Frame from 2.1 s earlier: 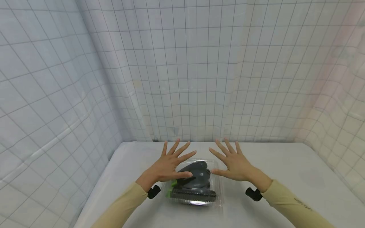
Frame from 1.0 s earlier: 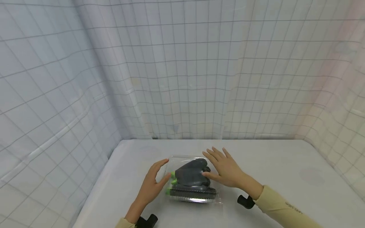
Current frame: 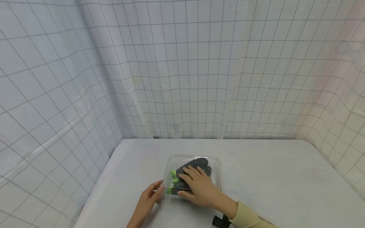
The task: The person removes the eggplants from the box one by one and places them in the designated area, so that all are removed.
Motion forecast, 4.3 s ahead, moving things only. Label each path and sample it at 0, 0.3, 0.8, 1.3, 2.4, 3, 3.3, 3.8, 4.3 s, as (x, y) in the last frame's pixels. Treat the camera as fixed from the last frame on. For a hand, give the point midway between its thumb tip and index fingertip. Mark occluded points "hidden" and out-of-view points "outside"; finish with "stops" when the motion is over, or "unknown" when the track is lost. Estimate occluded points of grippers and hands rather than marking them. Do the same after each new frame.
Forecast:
left hand: (157, 182) (157, 185) (156, 185) (156, 186) (155, 187) stops
right hand: (174, 183) (170, 186) (165, 191) (165, 198) (165, 194) (163, 196) (162, 196) (162, 196) (161, 192)

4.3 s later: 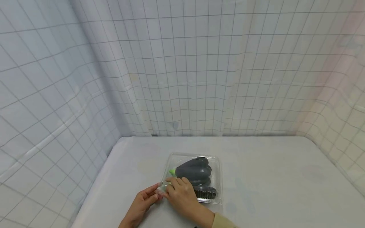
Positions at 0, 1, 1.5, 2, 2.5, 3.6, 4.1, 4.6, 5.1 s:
left hand: (154, 189) (155, 189) (155, 190) (155, 189) (155, 189) (155, 188) (167, 196) (183, 197) (199, 197)
right hand: (160, 192) (159, 190) (160, 193) (169, 197) (185, 199) (208, 199) (209, 198) (213, 197) (210, 193)

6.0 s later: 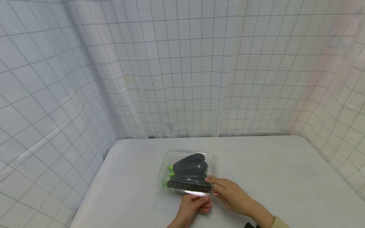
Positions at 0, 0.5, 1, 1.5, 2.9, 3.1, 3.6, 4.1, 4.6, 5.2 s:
left hand: (203, 197) (203, 196) (203, 196) (204, 198) (203, 196) (199, 195) (171, 191) (154, 189) (153, 170) (157, 157)
right hand: (208, 194) (207, 192) (207, 191) (209, 190) (208, 181) (209, 178) (210, 172) (209, 165) (208, 159) (205, 158)

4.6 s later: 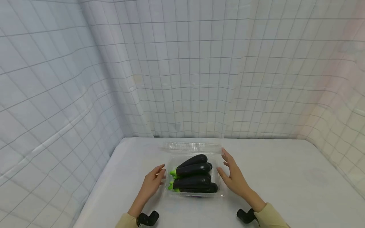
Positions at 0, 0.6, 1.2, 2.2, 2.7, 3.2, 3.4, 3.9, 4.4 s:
left hand: (160, 168) (163, 156) (163, 158) (163, 162) (163, 163) (162, 162) (160, 165) (160, 177) (159, 179)
right hand: (215, 160) (211, 159) (211, 158) (209, 158) (208, 159) (208, 160) (208, 160) (208, 155) (188, 164)

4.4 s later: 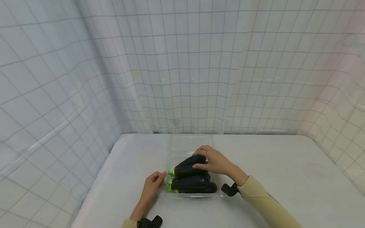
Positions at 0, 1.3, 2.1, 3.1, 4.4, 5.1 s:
dark purple eggplant with green stem: (191, 169) (189, 168) (186, 163) (191, 153) (220, 143) (229, 143)
right hand: (188, 161) (185, 169) (184, 165) (187, 156) (214, 141) (222, 140)

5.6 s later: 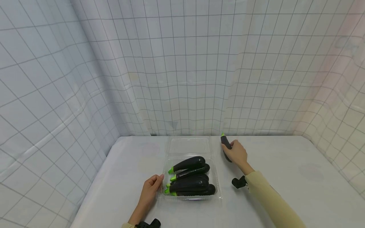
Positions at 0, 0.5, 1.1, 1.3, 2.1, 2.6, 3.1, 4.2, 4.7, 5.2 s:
right hand: (221, 145) (219, 148) (219, 149) (219, 149) (219, 149) (219, 148) (220, 147) (217, 140) (204, 139) (190, 146)

